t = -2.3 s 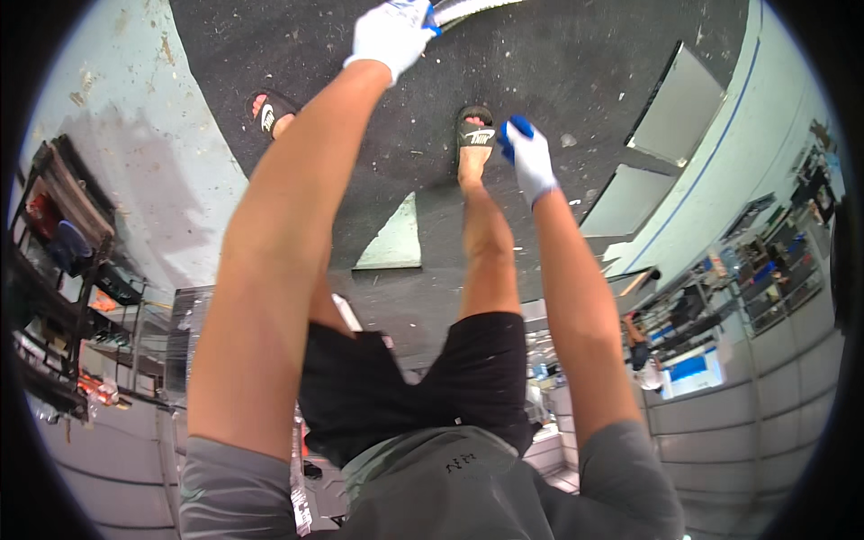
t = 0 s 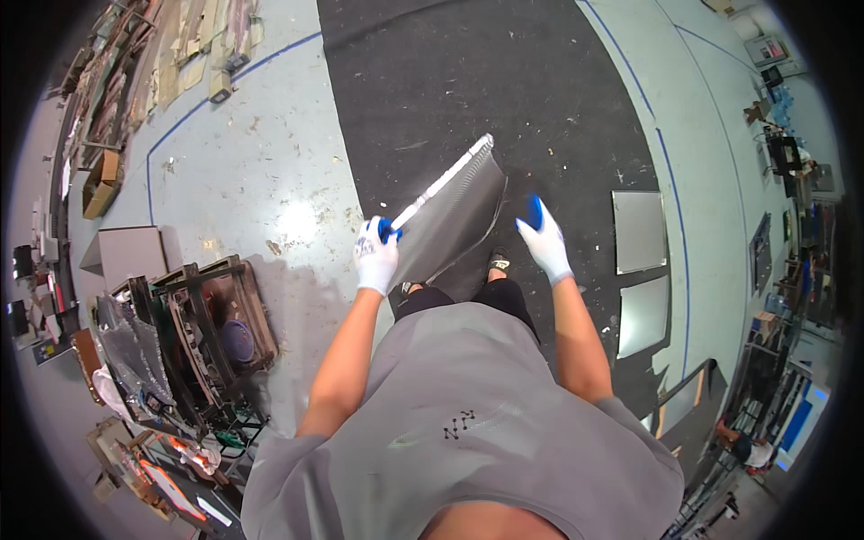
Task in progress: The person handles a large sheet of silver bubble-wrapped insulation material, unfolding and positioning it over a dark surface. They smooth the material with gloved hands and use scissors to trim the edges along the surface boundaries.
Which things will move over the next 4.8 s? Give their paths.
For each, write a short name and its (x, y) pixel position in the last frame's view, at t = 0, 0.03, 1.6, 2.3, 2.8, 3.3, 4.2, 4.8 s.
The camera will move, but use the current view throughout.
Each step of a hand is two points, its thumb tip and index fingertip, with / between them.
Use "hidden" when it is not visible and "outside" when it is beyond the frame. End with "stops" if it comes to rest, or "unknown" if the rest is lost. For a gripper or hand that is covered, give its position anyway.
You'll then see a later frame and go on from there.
large silver honeycomb mesh sheet: (452, 216) (455, 221) hidden (415, 74) (408, 169) (445, 177) (456, 188) (439, 182)
right hand: (525, 229)/(538, 203) (513, 215)/(529, 181) unknown

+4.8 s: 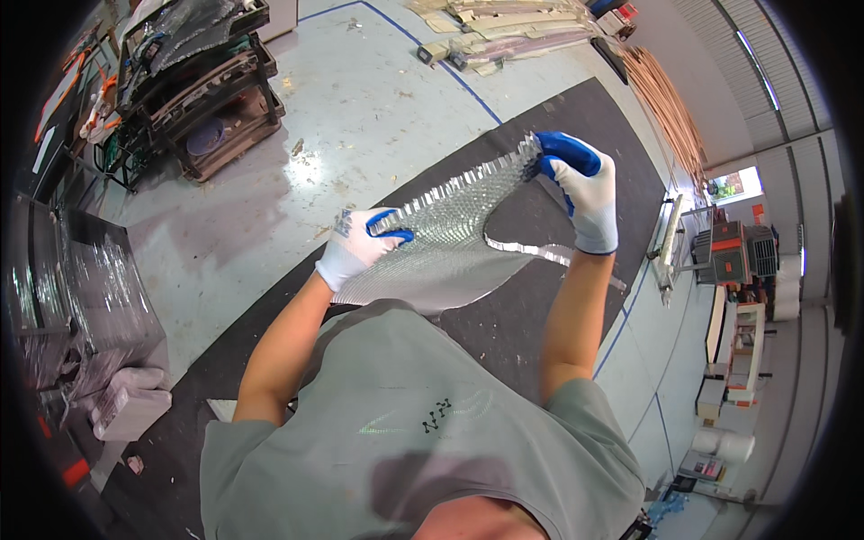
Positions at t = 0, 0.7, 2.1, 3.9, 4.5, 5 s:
large silver honeycomb mesh sheet: (448, 254) (426, 267) (463, 192) (495, 68) (488, 45) (463, 95)
left hand: (399, 240)/(400, 220) (385, 243)/(388, 227) (497, 50)/(495, 22) unknown
right hand: (547, 164)/(541, 140) (463, 246)/(453, 205) (560, 77)/(551, 58) (727, 80)/(706, 63) unknown

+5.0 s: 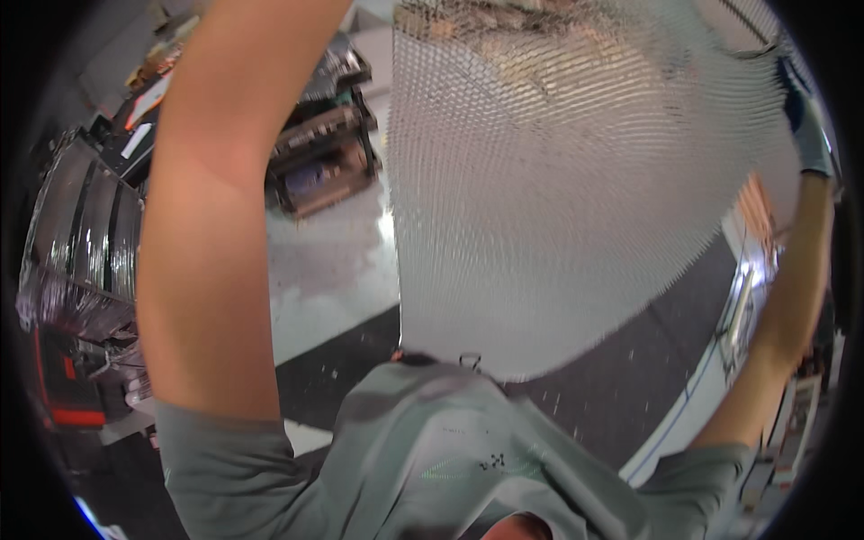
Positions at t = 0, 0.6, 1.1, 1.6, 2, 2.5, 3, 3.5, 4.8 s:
large silver honeycomb mesh sheet: (553, 175) (485, 299) (498, 279) (505, 273) (505, 258) (519, 243) (530, 244) (544, 248) (517, 246)
left hand: outside (466, 249)/(462, 237) (446, 246)/(447, 229) (522, 264)/(519, 254) (515, 239)/(516, 232) (517, 225)/(514, 213) (526, 226)/(525, 218) (544, 229)/(542, 219) (543, 264)/(536, 261)

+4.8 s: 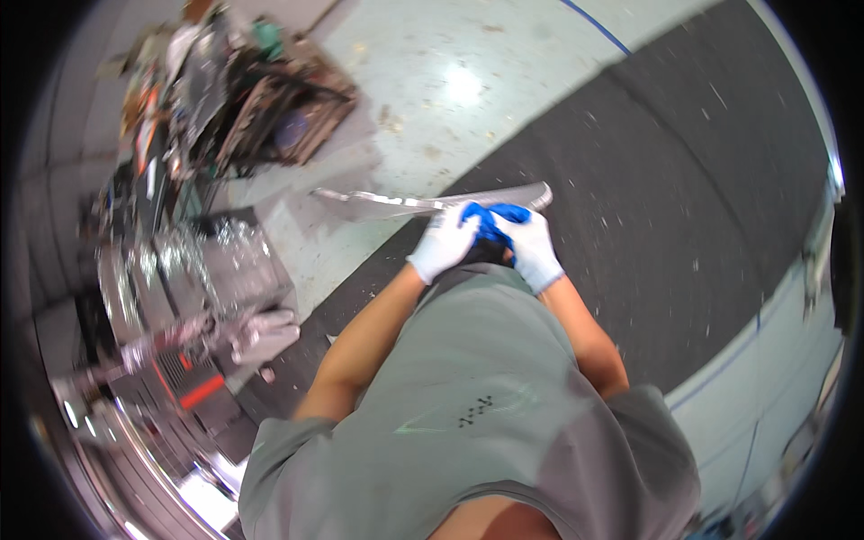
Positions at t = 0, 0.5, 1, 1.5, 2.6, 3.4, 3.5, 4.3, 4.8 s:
large silver honeycomb mesh sheet: (432, 204) (406, 224) (397, 201) (412, 222) (484, 208) (499, 172) (467, 159) (442, 215) (495, 203)
narrow silver edge strip: hidden hidden hidden hidden (345, 235) (198, 357) (187, 368) (261, 57) hidden
left hand: (478, 219)/(477, 208) (515, 192)/(514, 198) (490, 169)/(495, 176) (506, 201)/(507, 197) (302, 257)/(296, 246) (162, 357)/(163, 361) (202, 312)/(199, 317) (272, 63)/(247, 66) (453, 214)/(444, 198)
right hand: (490, 216)/(488, 208) (517, 188)/(509, 193) (526, 173)/(518, 180) (512, 190)/(507, 176) (616, 173)/(615, 173) (667, 117)/(665, 118) (648, 115)/(646, 115) (608, 214)/(605, 211) (599, 194)/(601, 182)

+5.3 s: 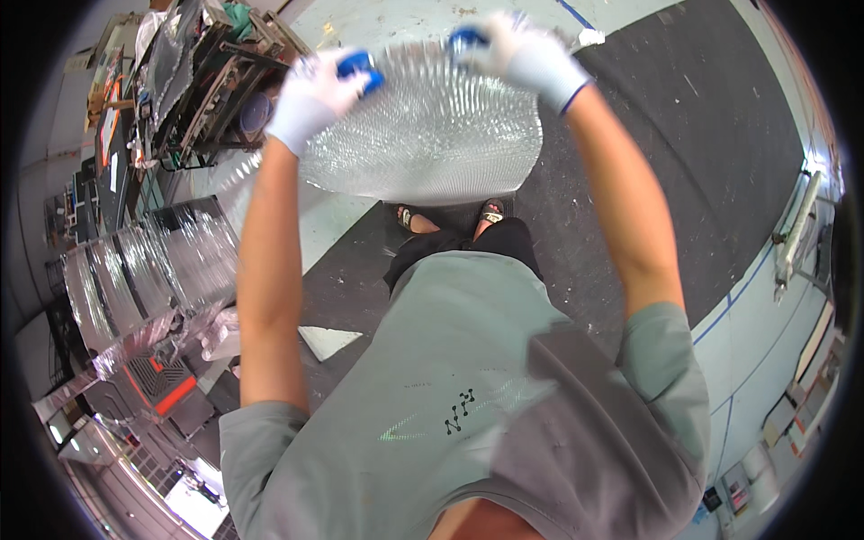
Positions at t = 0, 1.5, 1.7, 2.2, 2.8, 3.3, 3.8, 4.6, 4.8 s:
large silver honeycomb mesh sheet: (425, 132) (376, 107) (361, 98) (330, 57) (350, 140) (377, 141) (368, 142) (383, 144) (381, 142)
left hand: (370, 75)/(360, 52) (296, 69)/(284, 53) (258, 97)/(244, 79) unknown
right hand: (459, 57)/(464, 40) outside outside unknown

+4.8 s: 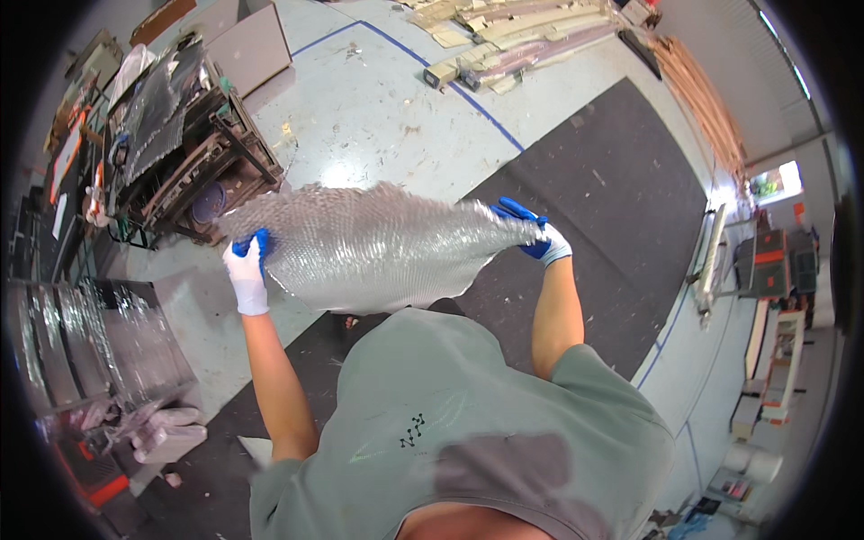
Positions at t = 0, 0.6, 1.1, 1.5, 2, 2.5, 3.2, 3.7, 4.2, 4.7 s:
large silver honeycomb mesh sheet: (378, 250) (388, 260) (425, 265) (428, 257) (409, 261) (422, 270) (426, 287) (409, 270) (404, 273) (364, 240)
left hand: (255, 234)/(255, 228) (241, 251)/(242, 252) (437, 228)/(434, 201) (456, 207)/(444, 189) (434, 160)/(430, 147) (460, 217)/(456, 206) (414, 113)/(410, 123) (382, 233)/(376, 206) (416, 243)/(410, 224) (299, 374)/(289, 373)
right hand: (533, 218)/(500, 202) (480, 230)/(482, 219) (469, 221)/(465, 209) (462, 225)/(463, 211) (454, 228)/(451, 210) (435, 249)/(430, 224) (431, 242)/(421, 235) (441, 227)/(432, 217) (429, 233)/(423, 212) (434, 191)/(441, 180)

